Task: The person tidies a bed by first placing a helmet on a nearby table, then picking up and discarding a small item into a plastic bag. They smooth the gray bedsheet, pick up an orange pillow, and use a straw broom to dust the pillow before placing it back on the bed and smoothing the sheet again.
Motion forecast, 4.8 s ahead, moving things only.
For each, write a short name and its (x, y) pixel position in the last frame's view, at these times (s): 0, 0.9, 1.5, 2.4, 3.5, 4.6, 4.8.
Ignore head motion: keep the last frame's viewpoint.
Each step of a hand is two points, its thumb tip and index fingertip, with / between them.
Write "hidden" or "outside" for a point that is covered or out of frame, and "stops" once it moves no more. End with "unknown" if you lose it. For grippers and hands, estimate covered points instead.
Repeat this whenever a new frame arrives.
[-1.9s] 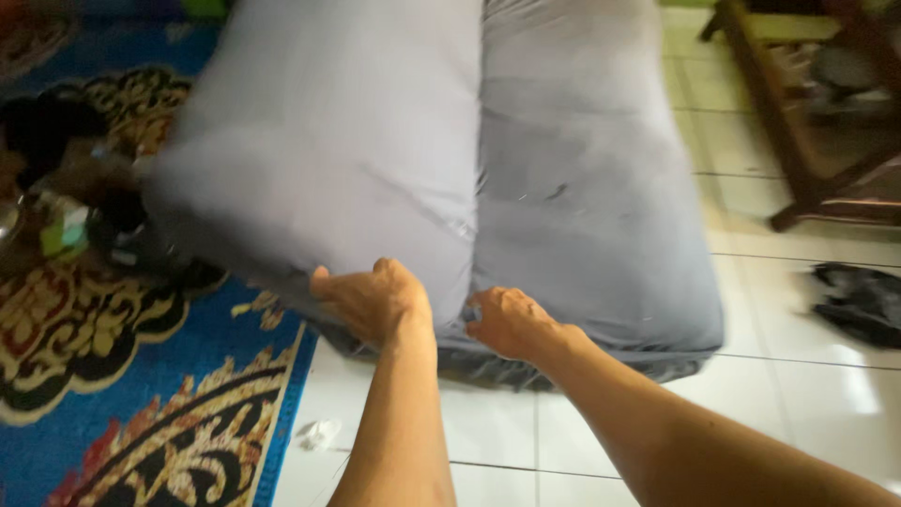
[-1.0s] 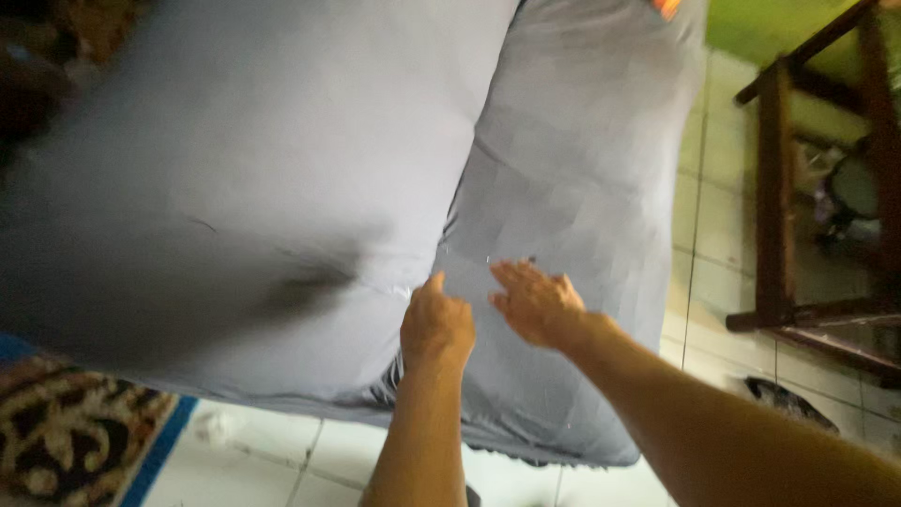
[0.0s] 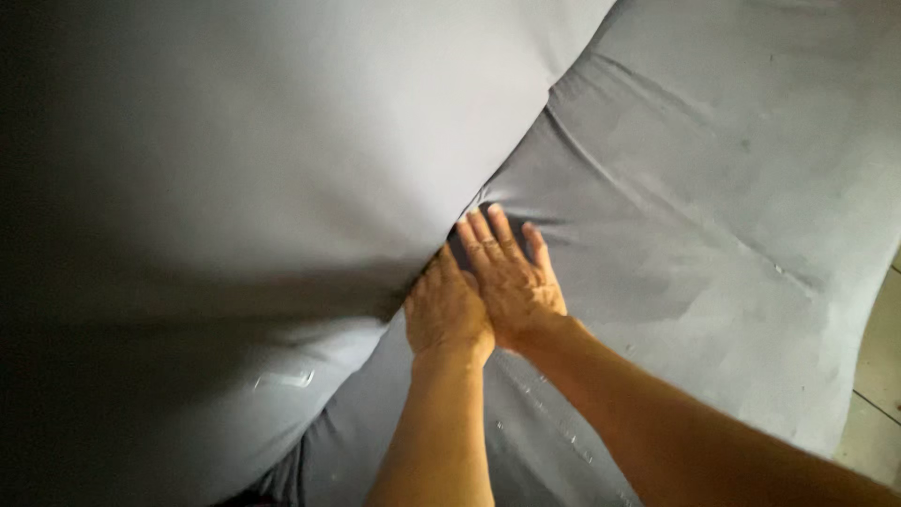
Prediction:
gray bedsheet: (458, 253) outside stops
left hand: (471, 268)/(438, 237) (503, 281)/(486, 247) unknown
right hand: (466, 276)/(460, 220) (568, 283)/(553, 246) unknown

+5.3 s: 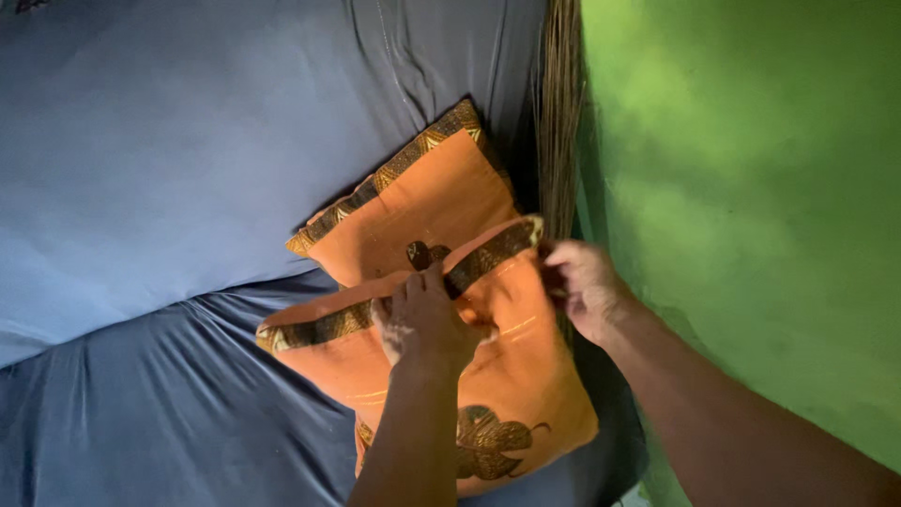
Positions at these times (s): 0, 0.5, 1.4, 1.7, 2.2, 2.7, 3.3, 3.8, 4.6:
orange butterfly pillow: (458, 369) (455, 359) (168, 382) outside outside outside outside outside outside
straw hand broom: (559, 127) (555, 140) outside outside (113, 298) outside outside outside outside
left hand: (499, 339)/(436, 255) (480, 292)/(404, 261) outside outside unknown
right hand: (540, 260)/(535, 265) (540, 269)/(535, 268) (289, 107)/(343, 52) outside outside/(111, 408) outside unknown

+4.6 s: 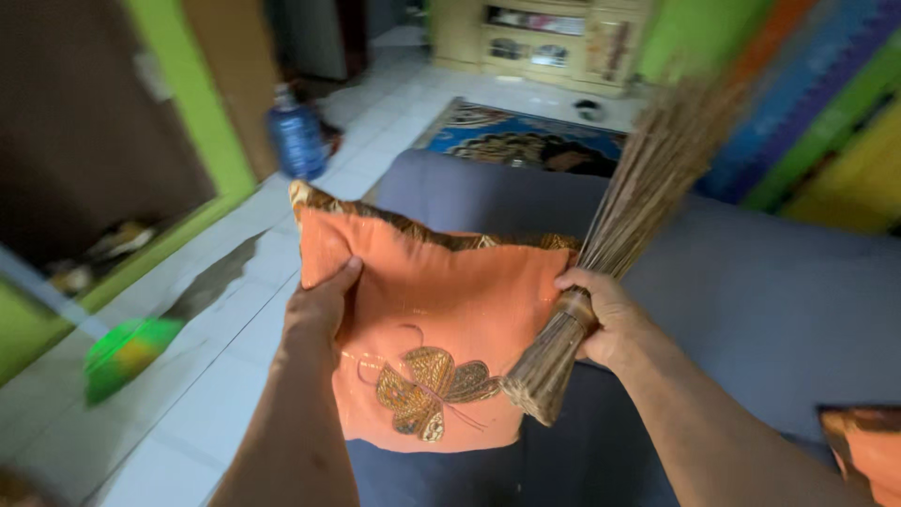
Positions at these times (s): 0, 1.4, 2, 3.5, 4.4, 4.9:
orange butterfly pillow: (429, 331) (446, 304) (473, 308) stops
straw hand broom: (626, 225) (555, 249) (401, 154) hidden hidden hidden
left hand: (358, 256)/(345, 258) (413, 267)/(400, 266) (348, 176)/(368, 201) (367, 103)/(381, 105) (428, 138)/(439, 155) (446, 157)/(453, 168)
right hand: (558, 274)/(562, 276) (506, 280)/(514, 289) (389, 181)/(387, 194) (319, 49)/(343, 69) (428, 137)/(431, 138) (442, 161)/(450, 166)

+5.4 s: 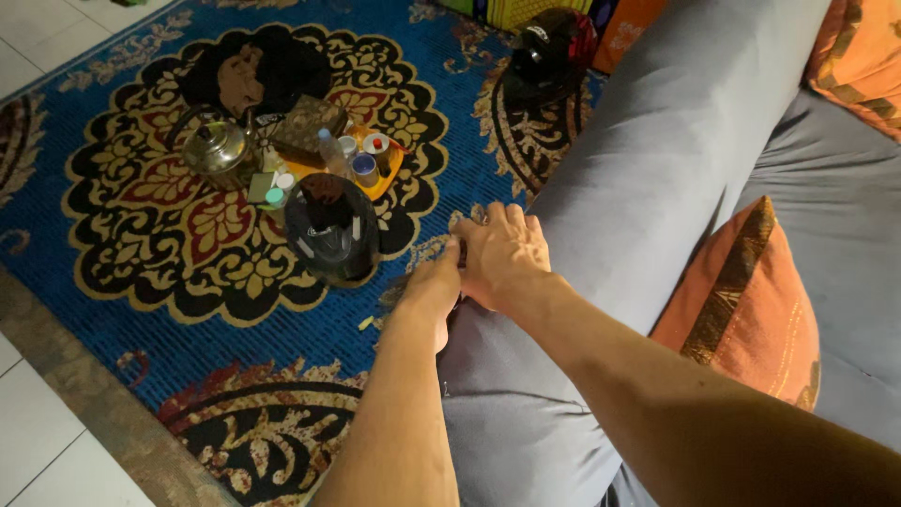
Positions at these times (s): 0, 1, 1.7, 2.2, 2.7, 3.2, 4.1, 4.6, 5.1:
left hand: (450, 242)/(460, 263) (646, 163)/(641, 169) outside outside outside outside outside outside/(896, 42) (877, 39)/(835, 56)
right hand: (451, 260)/(459, 229) (673, 281)/(698, 216) outside unknown

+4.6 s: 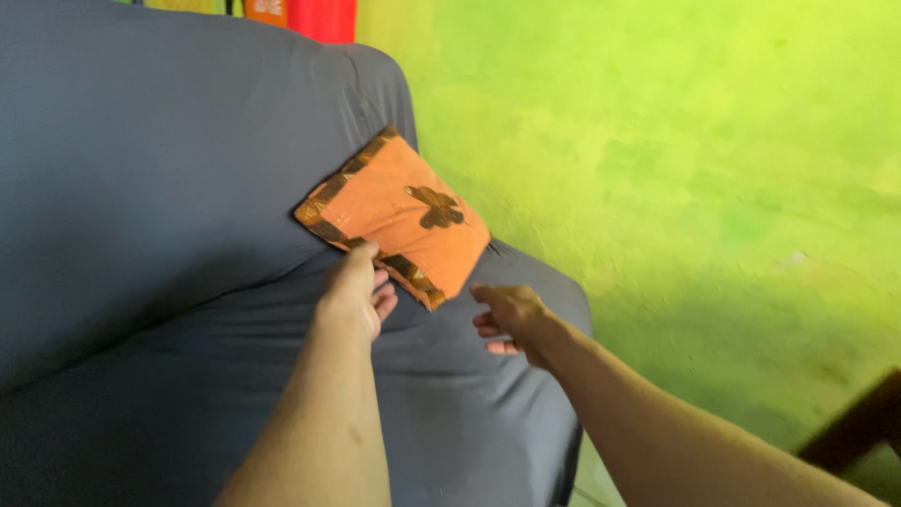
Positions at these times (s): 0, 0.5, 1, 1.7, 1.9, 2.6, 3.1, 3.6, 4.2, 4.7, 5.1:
orange butterfly pillow: (397, 218) (397, 218) (395, 211) (254, 234) (102, 291) outside stops
gray bedsheet: (253, 303) (253, 303) (253, 303) (253, 303) (253, 303) (253, 303) (219, 384) (201, 376) (210, 372) (225, 373) (233, 375)
left hand: (371, 246)/(373, 259) (378, 252)/(366, 271) (378, 241)/(374, 263) (183, 292)/(154, 262) (41, 390)/(7, 369) outside (227, 463)/(184, 453) (107, 436)/(104, 429) (158, 469)/(149, 461) (199, 435)/(169, 432) (212, 386)/(168, 395)
right hand: (476, 292)/(476, 301) (471, 278)/(480, 293) (446, 259)/(447, 260) (315, 314)/(286, 309) (330, 339)/(325, 349) (300, 360)/(293, 362) (277, 356)/(260, 339) (183, 270)/(180, 270) (227, 321)/(223, 324) (203, 251)/(202, 246) (231, 345)/(219, 337)

